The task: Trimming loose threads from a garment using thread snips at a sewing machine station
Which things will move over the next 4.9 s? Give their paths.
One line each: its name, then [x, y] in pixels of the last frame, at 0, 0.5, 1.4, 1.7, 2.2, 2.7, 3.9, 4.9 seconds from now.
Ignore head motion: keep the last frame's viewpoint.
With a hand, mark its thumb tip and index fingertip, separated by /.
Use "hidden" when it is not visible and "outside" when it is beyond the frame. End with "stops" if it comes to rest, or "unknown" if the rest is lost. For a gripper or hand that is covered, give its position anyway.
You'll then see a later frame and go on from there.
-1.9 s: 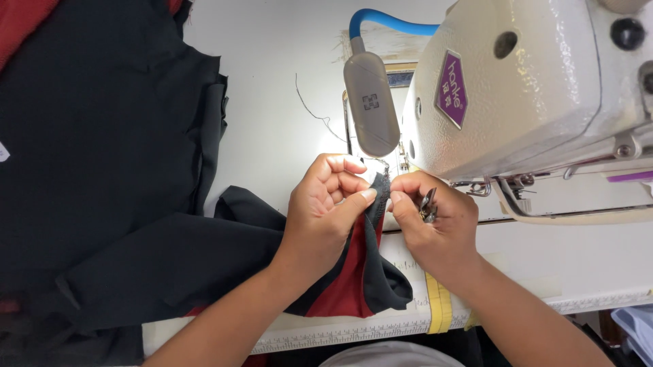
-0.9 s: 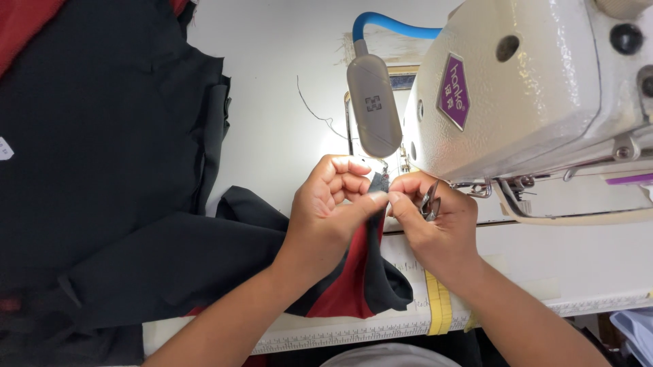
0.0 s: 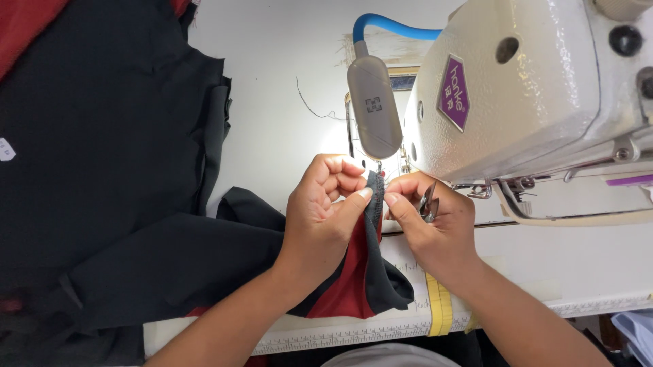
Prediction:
metal thread snips: [428, 203] [428, 202] [417, 200] [425, 198] [425, 215] [404, 279] [419, 217] [391, 198]
left hand: [365, 190]/[358, 173] [368, 193]/[362, 177] [369, 197]/[372, 184] [369, 195]/[368, 184] [363, 189]/[362, 177] [354, 183]/[355, 173] [356, 178]/[357, 164] [356, 177]/[355, 166]
right hand: [391, 190]/[388, 201] [392, 189]/[389, 201] [388, 185]/[379, 197] [393, 184]/[382, 199] [397, 186]/[388, 196] [382, 225]/[375, 220] [381, 204]/[394, 192] [380, 195]/[374, 199]

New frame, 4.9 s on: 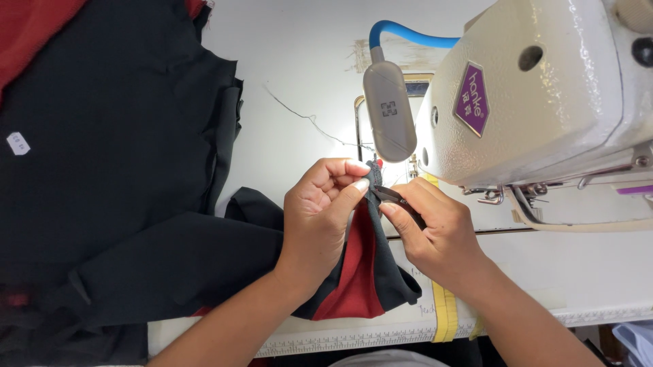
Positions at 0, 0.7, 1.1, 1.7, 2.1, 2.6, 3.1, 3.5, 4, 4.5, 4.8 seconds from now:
black garment with red stripe: [354, 279] [356, 280] [360, 284] [363, 286] [361, 287] [362, 288] [362, 289] [362, 289] [362, 290] [356, 284] [353, 282]
metal thread snips: [399, 202] [406, 197] [436, 239] [436, 227] [431, 246] [429, 238] [423, 249] [426, 246] [420, 246] [442, 241] [418, 227]
left hand: [365, 180]/[365, 169] [368, 188]/[369, 168] [373, 195]/[374, 179] [376, 204]/[376, 180] [375, 204]/[375, 178] [381, 205]/[375, 185] [378, 209]/[377, 182] [379, 206]/[374, 182] [381, 212]/[384, 184] [369, 195]/[369, 169] [372, 185]/[361, 162]
right hand: [389, 198]/[382, 202] [400, 191]/[392, 196] [398, 212]/[401, 200] [413, 202]/[408, 207] [410, 209]/[406, 200] [412, 204]/[408, 209] [407, 208]/[401, 204] [418, 209]/[411, 214] [408, 204]/[403, 205] [412, 211]/[408, 217] [388, 208]/[388, 212]

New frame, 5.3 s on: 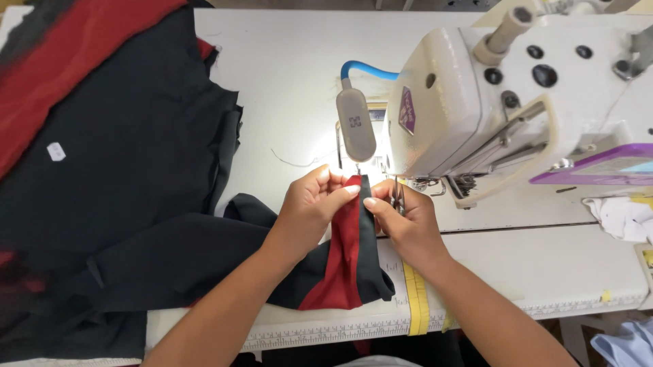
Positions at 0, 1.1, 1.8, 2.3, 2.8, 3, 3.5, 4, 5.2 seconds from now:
black garment with red stripe: [340, 263] [336, 253] [338, 248] [339, 250] [348, 256] [349, 259] [337, 254] [348, 256] [344, 256]
metal thread snips: [398, 198] [382, 194] [385, 195] [385, 194] [406, 216] [401, 222] [416, 214] [405, 217] [406, 211]
left hand: [355, 192]/[352, 192] [352, 187]/[357, 190] [351, 187]/[350, 199] [355, 190]/[353, 201] [360, 195]/[363, 200] [361, 197]/[365, 201] [356, 189]/[359, 199] [366, 197]/[370, 205] [364, 196]/[366, 206]
right hand: [369, 201]/[369, 207] [374, 195]/[382, 191] [377, 189]/[390, 195] [377, 186]/[393, 196] [380, 199]/[377, 205] [384, 198]/[378, 204] [392, 198]/[388, 211] [388, 196]/[383, 201] [388, 194]/[381, 209]

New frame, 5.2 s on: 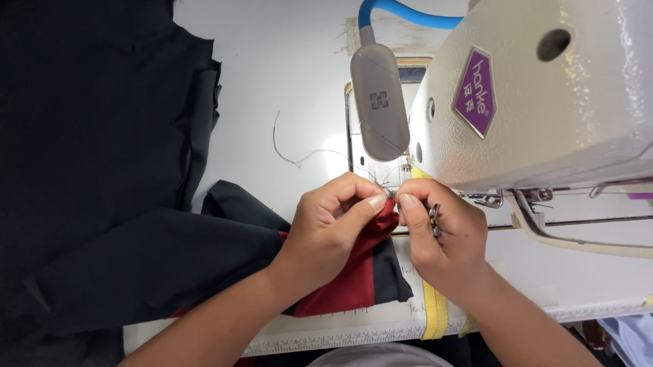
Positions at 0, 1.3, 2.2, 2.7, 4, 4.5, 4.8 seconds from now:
metal thread snips: [435, 220] [432, 228] [433, 224] [445, 213] [399, 203] [415, 201] [413, 199]
left hand: [380, 199]/[381, 212] [376, 199]/[380, 208] [378, 205]/[380, 212] [380, 197]/[380, 205] [360, 187]/[358, 207] [384, 205]/[377, 198] [363, 181]/[367, 208]
right hand: [412, 196]/[400, 213] [399, 200]/[397, 206] [401, 199]/[399, 208] [405, 199]/[403, 213] [385, 200]/[392, 211] [383, 198]/[382, 209] [376, 205]/[380, 217]

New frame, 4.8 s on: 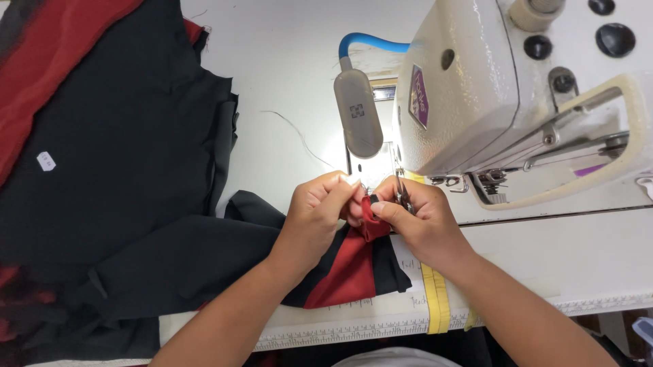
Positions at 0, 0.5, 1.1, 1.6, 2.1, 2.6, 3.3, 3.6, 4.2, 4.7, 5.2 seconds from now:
black garment with red stripe: [345, 266] [347, 265] [356, 274] [351, 268] [353, 271] [350, 267] stops
metal thread snips: [403, 195] [408, 228] [416, 215] [425, 208] [419, 213] [438, 207] [390, 199] [391, 199] [407, 203] [413, 195] [412, 192]
left hand: [358, 181]/[363, 204] [365, 187]/[367, 193] [370, 194]/[376, 204] [365, 191]/[371, 199] [374, 196]/[380, 202] [359, 187]/[366, 198] [356, 183]/[360, 193] [358, 184]/[362, 195] [359, 184]/[363, 196] [360, 189]/[361, 195] [356, 197]/[359, 177]
right hand: [372, 202]/[375, 213] [381, 199]/[378, 193] [389, 191]/[385, 200] [386, 189]/[383, 200] [393, 189]/[389, 206] [398, 192]/[395, 206] [373, 199]/[372, 198] [376, 202]/[375, 202] [376, 206]/[376, 190] [377, 201]/[377, 207] [381, 202]/[381, 203]

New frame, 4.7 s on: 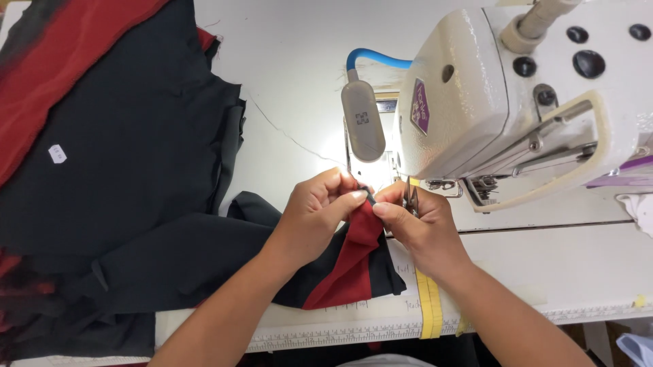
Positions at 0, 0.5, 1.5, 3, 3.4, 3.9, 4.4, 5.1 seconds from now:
metal thread snips: [411, 199] [410, 197] [393, 200] [392, 204] [392, 205] [393, 207] [391, 208] [400, 238]
left hand: [361, 191]/[362, 197] [357, 199]/[360, 181] [362, 199]/[367, 179] [361, 203]/[377, 174] [362, 204]/[377, 173] [362, 205]/[380, 173] [362, 206]/[380, 175] [367, 206]/[384, 178]
right hand: [376, 204]/[376, 210] [380, 205]/[380, 207] [379, 199]/[385, 198] [389, 201]/[407, 208] [389, 198]/[406, 209] [393, 199]/[410, 213] [393, 199]/[410, 216] [385, 204]/[382, 206]

